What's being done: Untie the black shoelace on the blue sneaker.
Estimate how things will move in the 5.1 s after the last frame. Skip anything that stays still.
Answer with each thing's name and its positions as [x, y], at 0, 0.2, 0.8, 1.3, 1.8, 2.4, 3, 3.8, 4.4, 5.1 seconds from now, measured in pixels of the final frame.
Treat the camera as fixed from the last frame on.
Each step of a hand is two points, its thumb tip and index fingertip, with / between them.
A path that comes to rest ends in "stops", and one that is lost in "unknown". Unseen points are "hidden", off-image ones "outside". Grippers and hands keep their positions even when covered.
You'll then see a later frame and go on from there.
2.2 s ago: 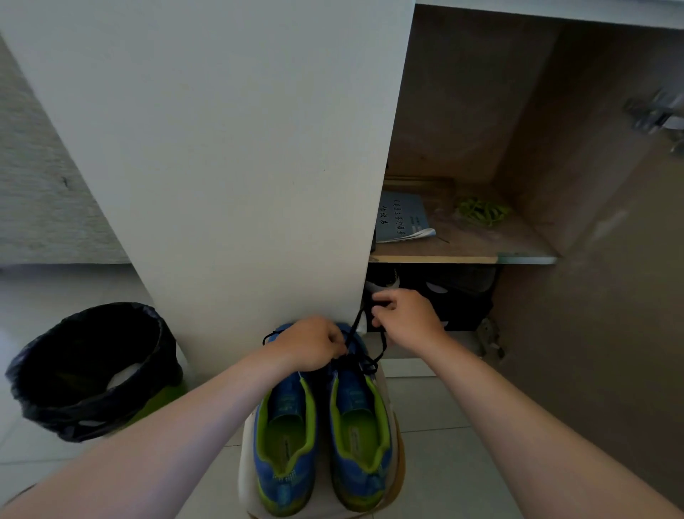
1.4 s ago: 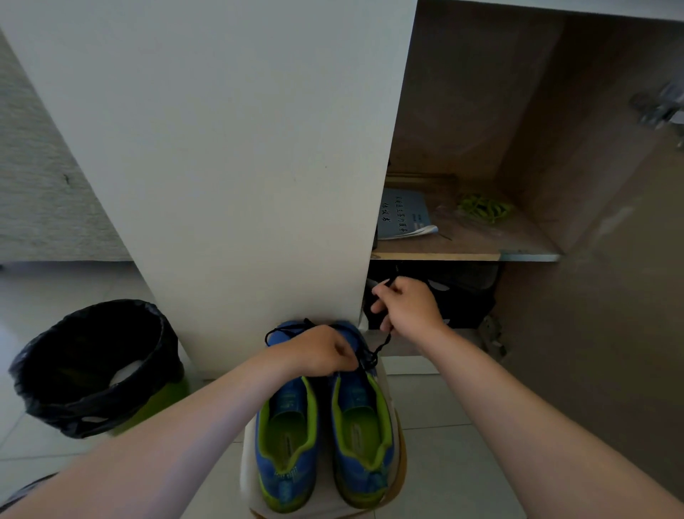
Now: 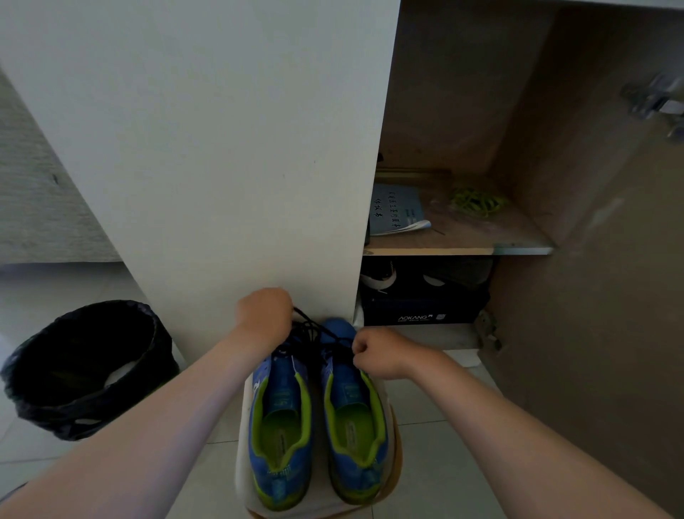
black shoelace: [326, 331] [325, 326] [367, 350] [356, 354] [353, 351] [342, 341] [345, 323] [351, 317] [341, 321] [338, 321]
left hand: [273, 315]/[280, 311] [274, 319]/[274, 300] [347, 357]/[351, 360] [346, 355]/[346, 366] [359, 345]/[341, 354] [331, 326]/[330, 333] [346, 324]/[335, 332] [348, 314]/[351, 303] [304, 313]/[321, 281] [311, 292]/[323, 301]
right hand: [358, 359]/[359, 364] [354, 340]/[366, 346] [383, 327]/[391, 313] [364, 366]/[378, 359] [359, 358]/[356, 353] [345, 348]/[350, 344] [344, 324]/[345, 321] [345, 321]/[347, 323] [352, 349]/[370, 353] [343, 358]/[349, 356]

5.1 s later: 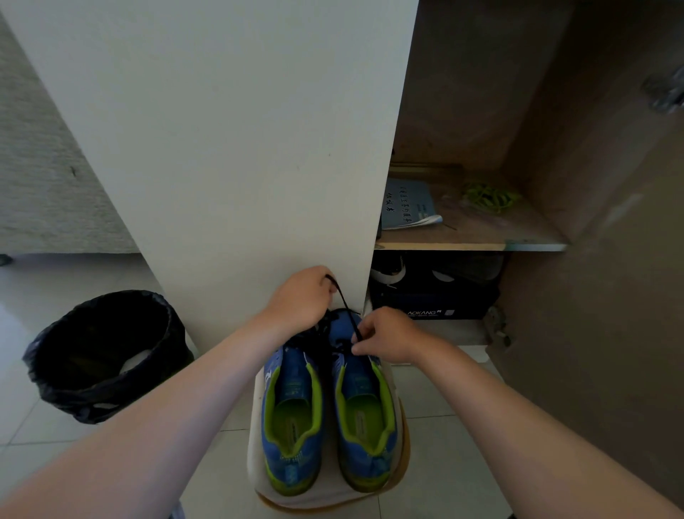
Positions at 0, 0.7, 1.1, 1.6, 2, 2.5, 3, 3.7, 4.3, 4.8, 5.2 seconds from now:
black shoelace: [348, 314] [359, 277] [340, 344] [352, 345] [345, 349] [340, 345] [361, 338] [352, 334] [351, 316] [362, 319] [361, 291]
left hand: [323, 284]/[334, 293] [319, 286]/[319, 270] [319, 333]/[317, 341] [333, 353]/[326, 356] [329, 343]/[317, 349] [321, 338]/[320, 336] [340, 359]/[329, 358] [345, 361]/[345, 343] [348, 293]/[338, 311] [350, 337]/[349, 344] [349, 284]/[351, 306]
right hand: [353, 350]/[359, 348] [373, 290]/[370, 290] [336, 355]/[345, 354] [366, 347]/[379, 350] [360, 357]/[343, 344] [345, 346]/[346, 345] [380, 323]/[378, 314] [364, 313]/[357, 319] [351, 326]/[358, 318] [379, 281]/[376, 300] [352, 331]/[346, 337]

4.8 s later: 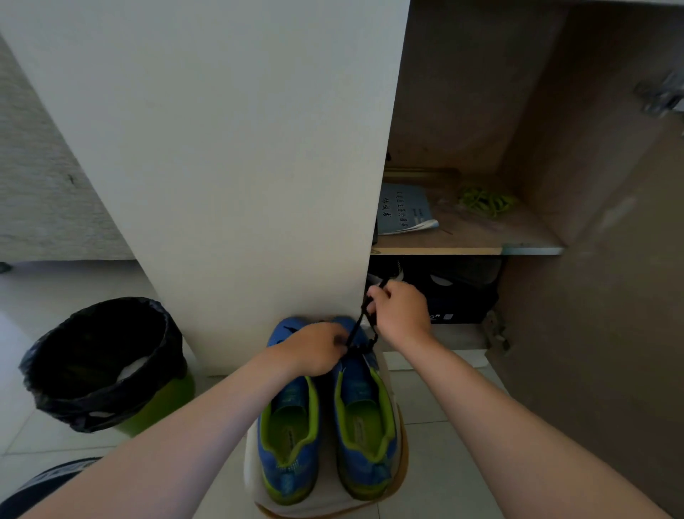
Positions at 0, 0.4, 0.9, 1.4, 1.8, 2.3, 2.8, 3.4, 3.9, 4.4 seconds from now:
black shoelace: [359, 324] [358, 296] [343, 313] [365, 344] [358, 335] [342, 342] [344, 340] [346, 345] [356, 336] [353, 320]
left hand: [347, 343]/[346, 350] [345, 290]/[347, 312] [313, 306]/[310, 294] [355, 350]/[358, 347] [338, 318]/[347, 335] [292, 321]/[297, 307] [285, 329]/[288, 308] [347, 362]/[345, 340] [344, 340]/[345, 348] [352, 300]/[356, 303]
right hand: [375, 286]/[373, 306] [349, 337]/[343, 342] [362, 351]/[365, 348] [362, 361]/[373, 338] [367, 363]/[375, 355] [358, 349]/[378, 362] [367, 338]/[364, 330] [361, 346]/[360, 333] [368, 313]/[370, 320] [341, 339]/[350, 357]

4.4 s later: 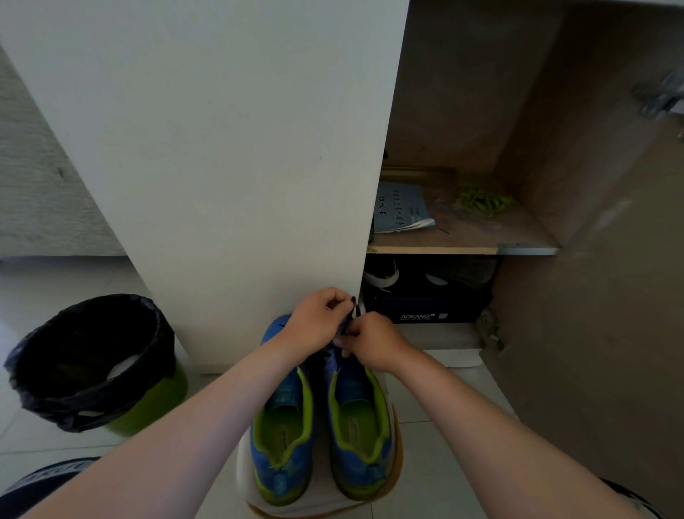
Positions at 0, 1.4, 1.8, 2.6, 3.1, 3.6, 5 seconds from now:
black shoelace: [348, 319] [356, 329] [346, 318] [362, 342] [358, 340] [356, 344] [344, 312]
left hand: [347, 299]/[352, 302] [345, 347]/[338, 353] [354, 299]/[356, 311] [347, 339]/[357, 336] [332, 340]/[338, 340] [347, 340]/[340, 350] [335, 297]/[351, 276]
right hand: [336, 338]/[345, 357] [377, 283]/[366, 296] [337, 337]/[340, 345] [379, 339]/[374, 316] [368, 346]/[381, 360] [359, 341]/[367, 342] [347, 325]/[354, 337]

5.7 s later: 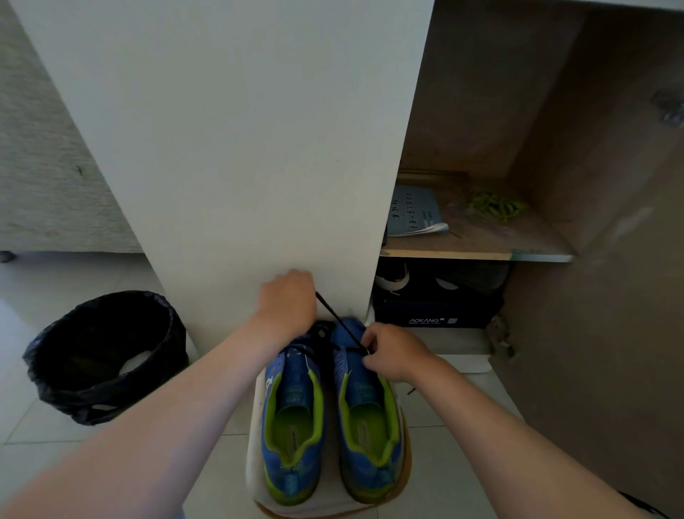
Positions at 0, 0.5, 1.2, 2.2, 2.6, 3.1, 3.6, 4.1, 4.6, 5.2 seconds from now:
black shoelace: [344, 325] [349, 322] [328, 305] [345, 344] [356, 341] [359, 337] [365, 324] [367, 313] [373, 313] [364, 312]
left hand: [301, 299]/[305, 287] [342, 324]/[360, 312] [308, 265]/[317, 277] [344, 366]/[341, 347] [346, 343]/[347, 347] [353, 346]/[346, 347] [369, 299]/[373, 305] [358, 301]/[363, 303] [349, 320]/[353, 329] [339, 315]/[354, 298]
right hand: [366, 359]/[361, 343] [351, 328]/[354, 330] [362, 343]/[360, 350] [361, 355]/[356, 337] [368, 334]/[369, 322] [365, 315]/[362, 325] [338, 345]/[342, 333] [348, 327]/[351, 335] [358, 317]/[355, 304] [360, 311]/[348, 313]

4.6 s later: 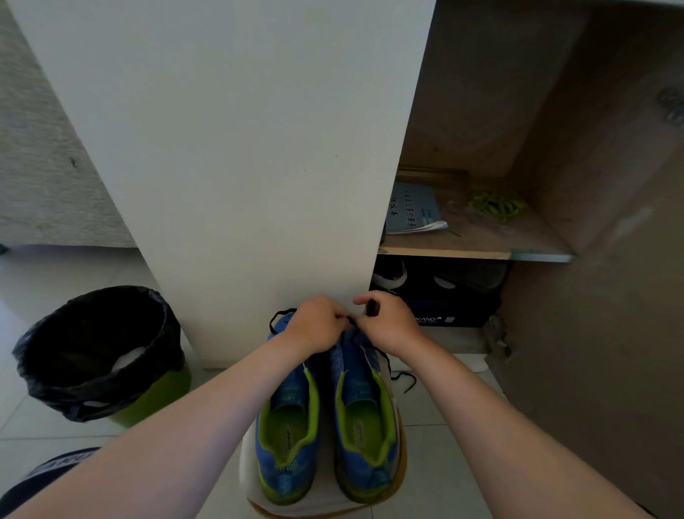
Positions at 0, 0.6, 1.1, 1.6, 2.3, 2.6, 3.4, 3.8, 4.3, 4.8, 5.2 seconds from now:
black shoelace: [370, 311] [362, 310] [356, 304] [366, 306] [354, 331] [364, 335] [337, 303] [349, 317] [334, 299] [350, 309] [336, 318]
left hand: [345, 318]/[349, 327] [335, 313]/[352, 296] [350, 286]/[353, 301] [339, 323]/[349, 312] [321, 310]/[328, 299] [356, 352]/[365, 339] [307, 261]/[319, 263] [355, 320]/[349, 314] [300, 253]/[303, 259] [364, 315]/[349, 313] [329, 302]/[318, 315]
right hand: [355, 315]/[352, 302] [357, 309]/[345, 311] [349, 331]/[350, 331] [360, 283]/[358, 296] [374, 332]/[364, 339] [372, 344]/[369, 327] [353, 346]/[351, 333] [350, 324]/[350, 330] [353, 345]/[350, 341] [354, 315]/[348, 318] [337, 330]/[337, 318]

